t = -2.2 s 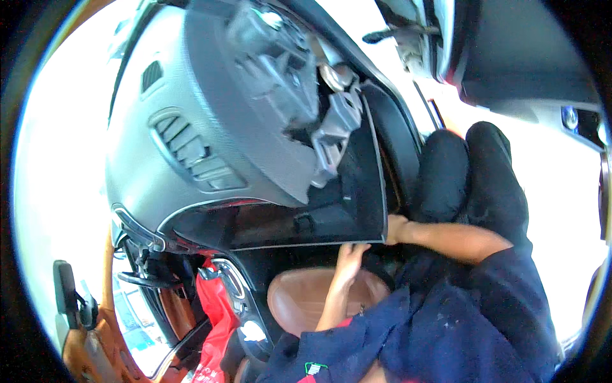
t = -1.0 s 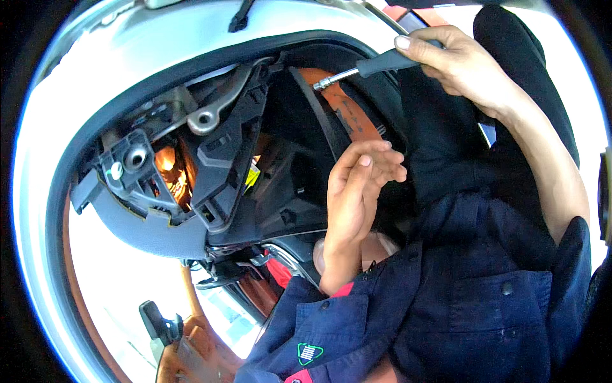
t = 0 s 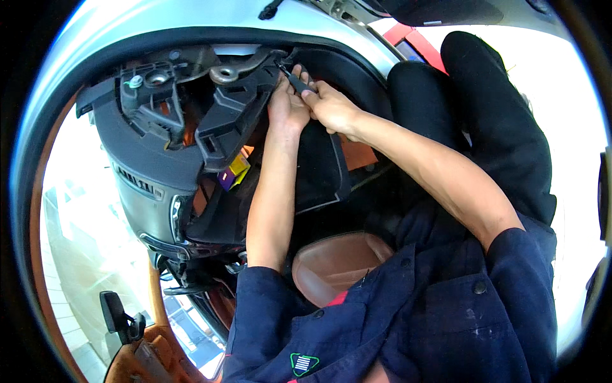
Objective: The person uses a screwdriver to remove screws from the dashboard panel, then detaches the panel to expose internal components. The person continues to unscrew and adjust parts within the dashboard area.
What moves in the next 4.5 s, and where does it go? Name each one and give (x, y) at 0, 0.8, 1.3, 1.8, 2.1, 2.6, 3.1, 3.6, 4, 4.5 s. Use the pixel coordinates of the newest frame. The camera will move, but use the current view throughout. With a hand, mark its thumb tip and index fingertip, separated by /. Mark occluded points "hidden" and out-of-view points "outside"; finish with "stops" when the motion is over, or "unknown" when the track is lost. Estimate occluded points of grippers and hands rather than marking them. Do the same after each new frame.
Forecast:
gray-handled socket screwdriver: (296, 83) (310, 89) (313, 87) (311, 86) (304, 87) (306, 83) (309, 83) (311, 91) (322, 96) (318, 91)
left hand: (279, 78)/(287, 68) (296, 83)/(307, 79) (299, 74)/(309, 73) (294, 73)/(310, 74) (293, 79)/(306, 82) (297, 76)/(308, 73) (298, 76)/(307, 77) (298, 73)/(304, 70) (311, 80)/(316, 84) (307, 80)/(320, 79)
right hand: (306, 93)/(310, 96) (306, 93)/(312, 85) (314, 98)/(322, 83) (309, 93)/(316, 106) (311, 86)/(306, 101) (317, 89)/(310, 98) (329, 86)/(310, 96) (339, 87)/(317, 101) (319, 103)/(318, 102) (326, 85)/(318, 97)

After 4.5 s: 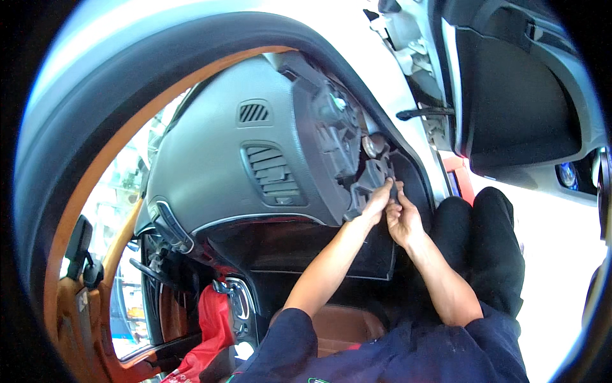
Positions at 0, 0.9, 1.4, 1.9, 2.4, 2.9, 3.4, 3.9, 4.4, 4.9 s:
left hand: (390, 177)/(397, 181) (390, 173)/(395, 177) (393, 170)/(396, 177) (398, 173)/(394, 177) (392, 169)/(399, 169) (402, 174)/(405, 181) (396, 174)/(400, 181) (391, 170)/(398, 175) (391, 168)/(398, 172) (387, 168)/(396, 174)
right hand: (402, 189)/(393, 195) (410, 181)/(395, 187) (388, 195)/(387, 200) (391, 196)/(394, 197) (408, 189)/(396, 196) (394, 190)/(391, 195) (389, 194)/(387, 202) (398, 192)/(392, 199) (404, 192)/(397, 196) (408, 189)/(395, 196)

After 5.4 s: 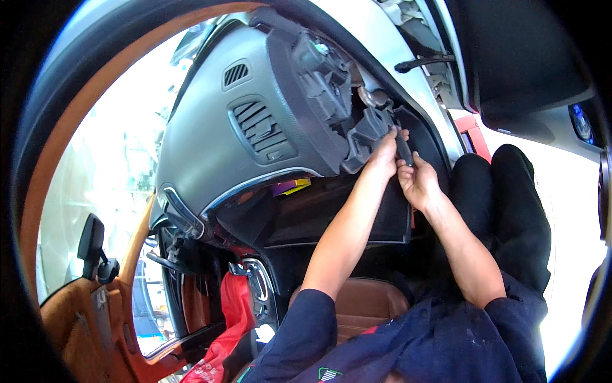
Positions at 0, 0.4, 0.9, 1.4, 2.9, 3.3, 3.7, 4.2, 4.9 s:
gray-handled socket screwdriver: (402, 146) (398, 148) (398, 150) (393, 147) (367, 253) stops
left hand: (392, 126)/(400, 129) (393, 126)/(397, 127) (393, 129)/(394, 129) (389, 125)/(393, 124) (362, 248)/(373, 239) (362, 248)/(372, 239) unknown
right hand: (415, 151)/(401, 155) (418, 153)/(403, 157) (412, 151)/(400, 154) (394, 157)/(399, 148) (392, 117)/(385, 117) stops

